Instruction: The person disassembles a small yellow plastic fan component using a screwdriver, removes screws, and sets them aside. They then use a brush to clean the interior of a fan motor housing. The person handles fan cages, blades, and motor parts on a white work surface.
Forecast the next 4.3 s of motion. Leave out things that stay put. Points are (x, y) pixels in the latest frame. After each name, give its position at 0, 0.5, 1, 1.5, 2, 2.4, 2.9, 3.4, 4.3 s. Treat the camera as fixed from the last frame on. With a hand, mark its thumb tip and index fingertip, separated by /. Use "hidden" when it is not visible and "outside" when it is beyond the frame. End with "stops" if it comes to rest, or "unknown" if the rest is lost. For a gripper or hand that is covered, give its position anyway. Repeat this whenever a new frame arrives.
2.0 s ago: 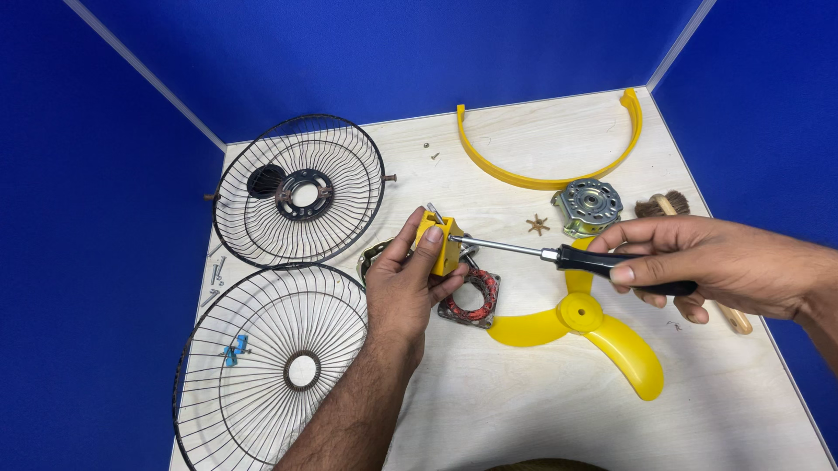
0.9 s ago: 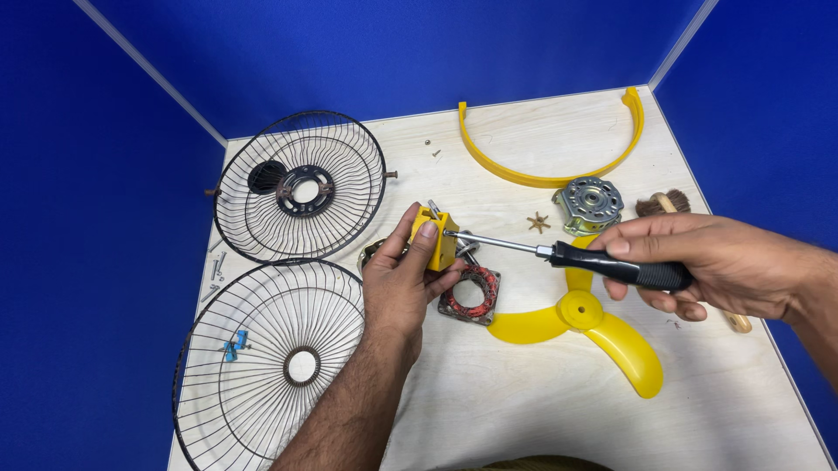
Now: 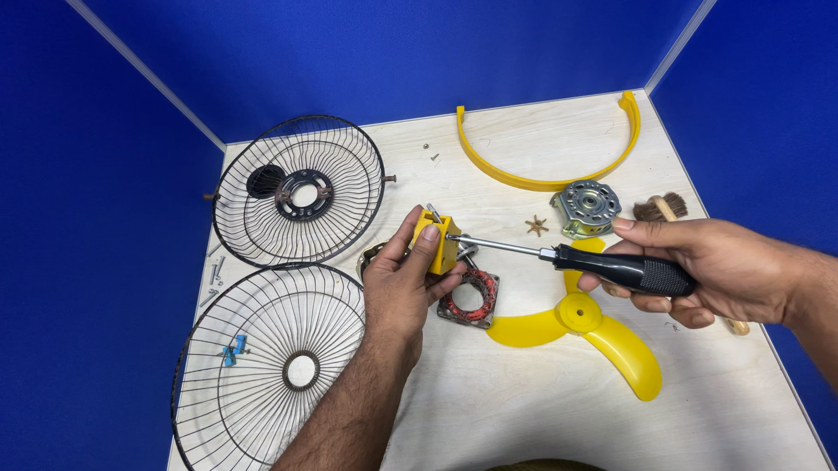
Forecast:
right hand: (611, 221)/(592, 276) (614, 259)/(594, 266) (631, 270)/(594, 266) (609, 278)/(597, 263) (613, 289)/(601, 284) (612, 239)/(596, 254) (597, 292)/(576, 245) (615, 275)/(580, 266) (605, 255)/(589, 291)

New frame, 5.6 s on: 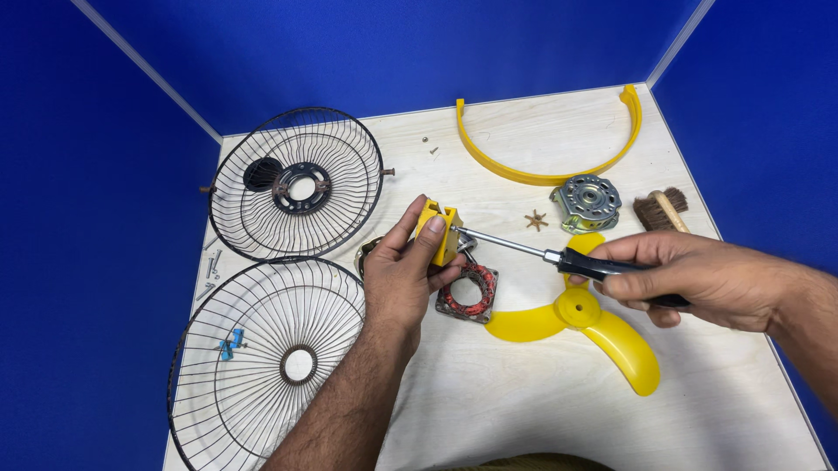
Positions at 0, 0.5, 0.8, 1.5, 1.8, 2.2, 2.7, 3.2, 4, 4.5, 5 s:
black-handled screwdriver: (574, 262) (577, 266) (572, 274) (571, 267) (574, 275) (574, 262) (571, 264) (572, 265) (581, 256) (516, 259) (508, 277)
left hand: (433, 222)/(424, 204) (436, 226)/(426, 206) (437, 224)/(427, 205) (433, 224)/(424, 203) (436, 227)/(428, 206) (437, 226)/(427, 208) (432, 227)/(425, 207) (432, 228)/(423, 208) (417, 225)/(409, 211) (420, 227)/(412, 216) (431, 234)/(424, 222)
right hand: (604, 281)/(585, 274) (598, 287)/(584, 278) (606, 282)/(588, 276) (601, 275)/(584, 266) (602, 250)/(588, 275) (588, 272)/(584, 277) (599, 280)/(584, 266) (599, 285)/(586, 267) (597, 269)/(581, 257) (524, 299)/(534, 260) (475, 241)/(481, 226)

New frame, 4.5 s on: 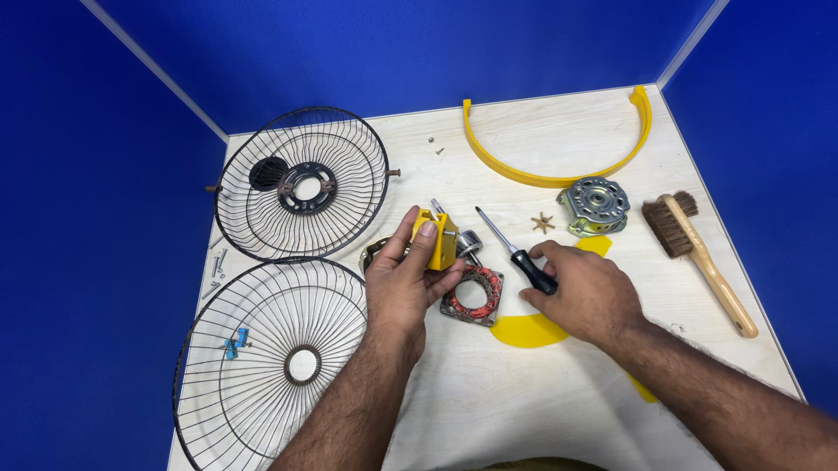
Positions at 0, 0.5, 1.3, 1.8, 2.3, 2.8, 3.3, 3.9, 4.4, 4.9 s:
yellow plastic block: (436, 241) (444, 247) (432, 236) (436, 225) (438, 197) (435, 192) (432, 193) (455, 230) (412, 215) (400, 228)
black-handled screwdriver: (520, 259) (512, 277) (512, 277) (512, 277) (512, 277) (512, 277) (512, 277) (512, 277) (504, 280) (527, 222)
long silver screw: (450, 232) (460, 240) (471, 218) (527, 143) (530, 105) (527, 90) (514, 110) stops
left hand: (426, 227)/(418, 215) (437, 233)/(429, 220) (426, 224)/(416, 212) (430, 209)/(421, 201) (430, 180)/(422, 178) (427, 175)/(420, 175) (419, 179)/(435, 173) (450, 239)/(442, 210) (381, 209)/(424, 208) (374, 221)/(396, 206)
right hand: (529, 300)/(539, 261) (481, 241)/(488, 226) (491, 215)/(490, 198) (544, 146)/(548, 137) (537, 114)/(543, 108) (535, 96)/(540, 86) (471, 200)/(470, 166) (468, 265)/(471, 191) (524, 322)/(530, 289) (569, 248)/(561, 220)

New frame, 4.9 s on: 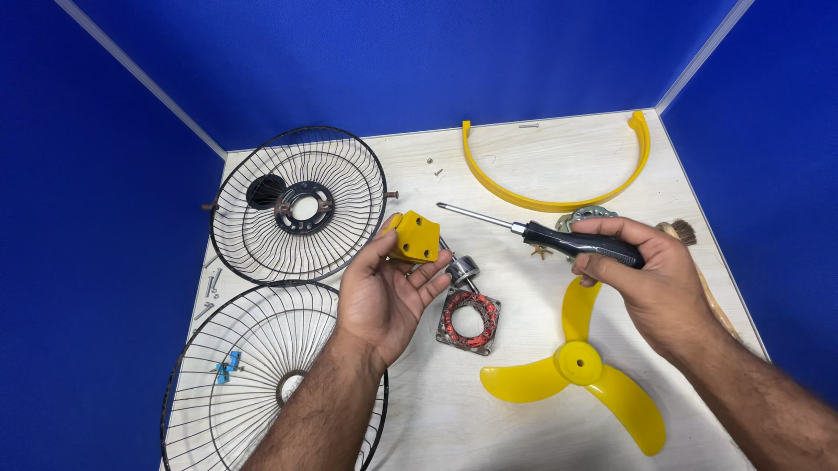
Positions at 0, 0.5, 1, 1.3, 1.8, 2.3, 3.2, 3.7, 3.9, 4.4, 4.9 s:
yellow plastic block: (414, 238) (412, 244) (404, 248) (405, 243) (432, 267) (460, 293) (468, 306) (469, 308) (472, 307) (457, 283) (452, 291)
black-handled screwdriver: (538, 234) (520, 242) (517, 256) (520, 271) (529, 234) (507, 228) (498, 240) (504, 245) (507, 234) (509, 215) (499, 222)
left hand: (389, 231)/(411, 217) (379, 233)/(415, 233) (396, 242)/(394, 227) (402, 240)/(399, 217) (408, 260)/(428, 246) (432, 281)/(476, 279) (441, 298)/(482, 288) (441, 297)/(484, 292) (443, 296)/(487, 289) (427, 274)/(471, 271) (425, 281)/(467, 276)
right hand: (582, 263)/(574, 235) (551, 261)/(553, 237) (565, 247)/(561, 274) (561, 281)/(549, 288) (554, 230)/(582, 196) (514, 251)/(534, 174) (470, 257)/(494, 191) (477, 252)/(501, 190) (495, 224)/(519, 172) (496, 225)/(534, 134) (497, 233)/(517, 170)

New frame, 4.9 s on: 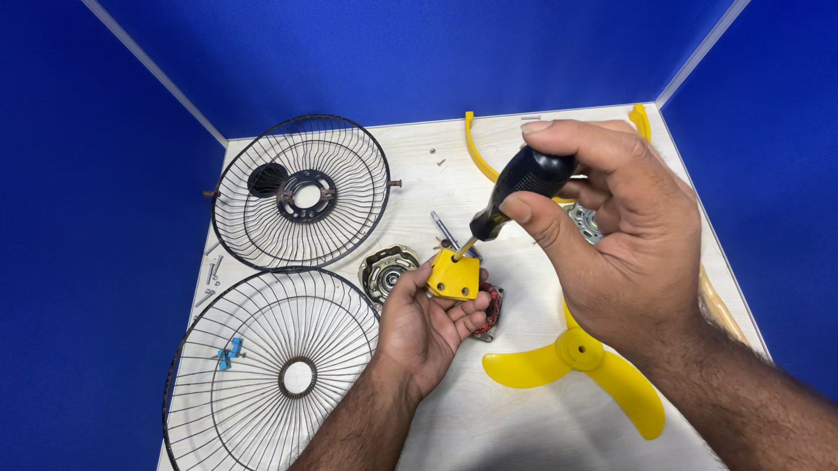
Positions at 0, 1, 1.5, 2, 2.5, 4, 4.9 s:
black-handled screwdriver: (505, 205) (520, 211) (520, 213) (522, 214) (527, 217) (529, 210) (532, 212)
left hand: (427, 264)/(469, 261) (429, 274)/(472, 272) (429, 271)/(473, 275) (431, 273)/(473, 275) (432, 275)/(472, 275) (435, 273)/(478, 274) (436, 276)/(485, 281)
right hand: (511, 207)/(535, 142) (550, 210)/(563, 144) (531, 224)/(557, 146) (512, 230)/(546, 159) (532, 216)/(554, 163) (524, 218)/(560, 152) (542, 222)/(565, 149)

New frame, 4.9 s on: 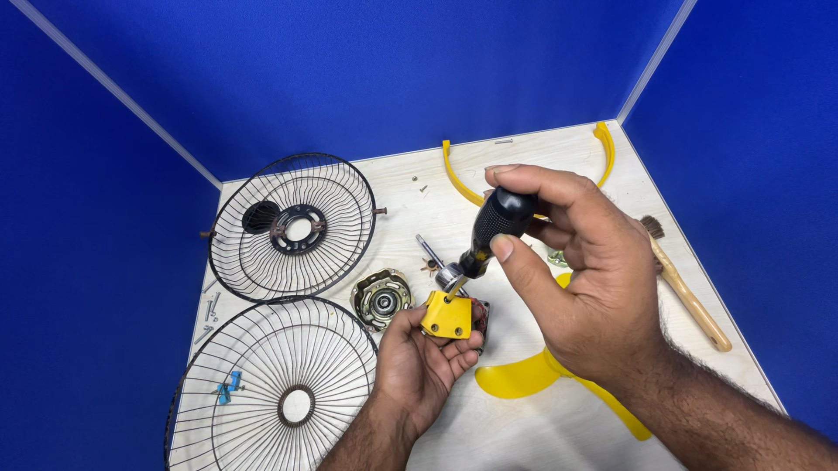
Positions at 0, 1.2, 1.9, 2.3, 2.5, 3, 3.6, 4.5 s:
right hand: (498, 250)/(507, 186) (506, 242)/(511, 174) (483, 247)/(498, 185) (474, 254)/(486, 192) (502, 237)/(499, 183) (493, 245)/(495, 183) (491, 249)/(495, 196) (496, 241)/(499, 181)

